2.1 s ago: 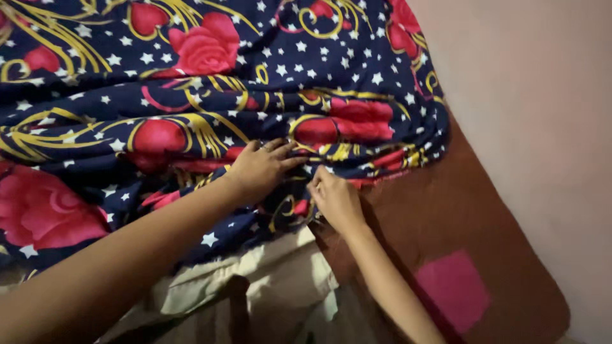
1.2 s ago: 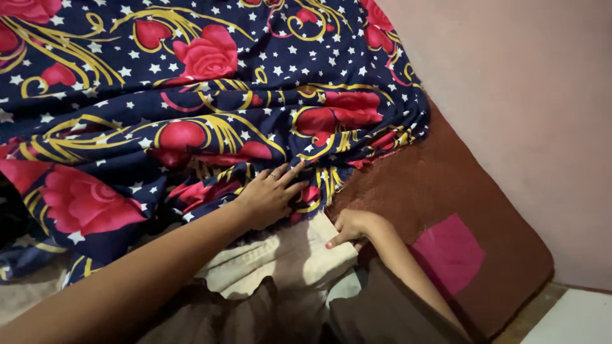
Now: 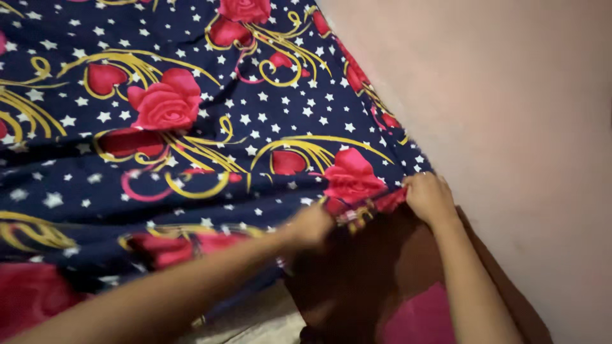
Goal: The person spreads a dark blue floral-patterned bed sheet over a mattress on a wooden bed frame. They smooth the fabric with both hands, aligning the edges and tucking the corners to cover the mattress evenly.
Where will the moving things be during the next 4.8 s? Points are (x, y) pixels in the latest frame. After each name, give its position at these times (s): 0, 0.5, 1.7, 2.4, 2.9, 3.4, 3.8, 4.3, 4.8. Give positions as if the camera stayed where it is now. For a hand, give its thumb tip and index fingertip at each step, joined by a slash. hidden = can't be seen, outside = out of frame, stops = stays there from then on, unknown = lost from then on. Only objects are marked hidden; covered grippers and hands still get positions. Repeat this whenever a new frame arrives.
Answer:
dark blue floral bed sheet: (186, 148) (187, 134) (232, 123) (242, 120) (249, 104) (220, 97) (223, 108) (245, 134) (183, 114)
left hand: (324, 240)/(320, 234) (320, 239)/(314, 238) (362, 157)/(362, 159) (365, 162)/(363, 159) (389, 168)/(380, 156) (364, 185)/(378, 165) (327, 197)/(337, 170) (345, 277)/(359, 248) (250, 196)/(277, 169)
right hand: (413, 184)/(405, 183) (433, 206)/(433, 210) (401, 245)/(409, 231) (414, 234)/(412, 228) (412, 219)/(412, 220) (406, 215)/(409, 231) (406, 245)/(420, 237) (414, 276)/(415, 273) (327, 181)/(343, 159)

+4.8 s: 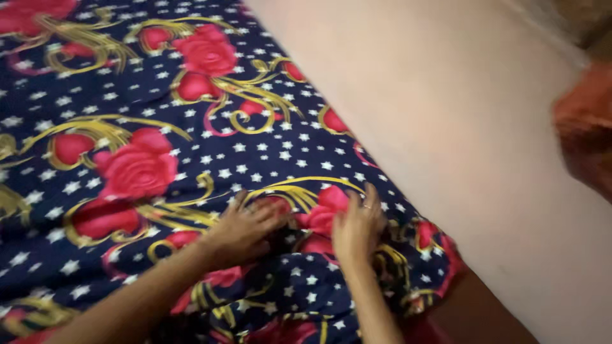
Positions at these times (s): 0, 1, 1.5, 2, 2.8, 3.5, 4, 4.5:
dark blue floral bed sheet: (186, 182) (226, 143) (262, 132) (282, 127) (337, 194) (341, 221) (390, 256) (354, 215)
left hand: (267, 250)/(290, 216) (285, 247)/(329, 227) (367, 293)/(388, 261) (365, 284)/(371, 266) outside outside (548, 338)/(546, 320) (471, 288)/(473, 279)
right hand: (340, 217)/(353, 192) (377, 255)/(400, 222) (472, 315)/(510, 286) (460, 333)/(496, 312) outside outside outside outside

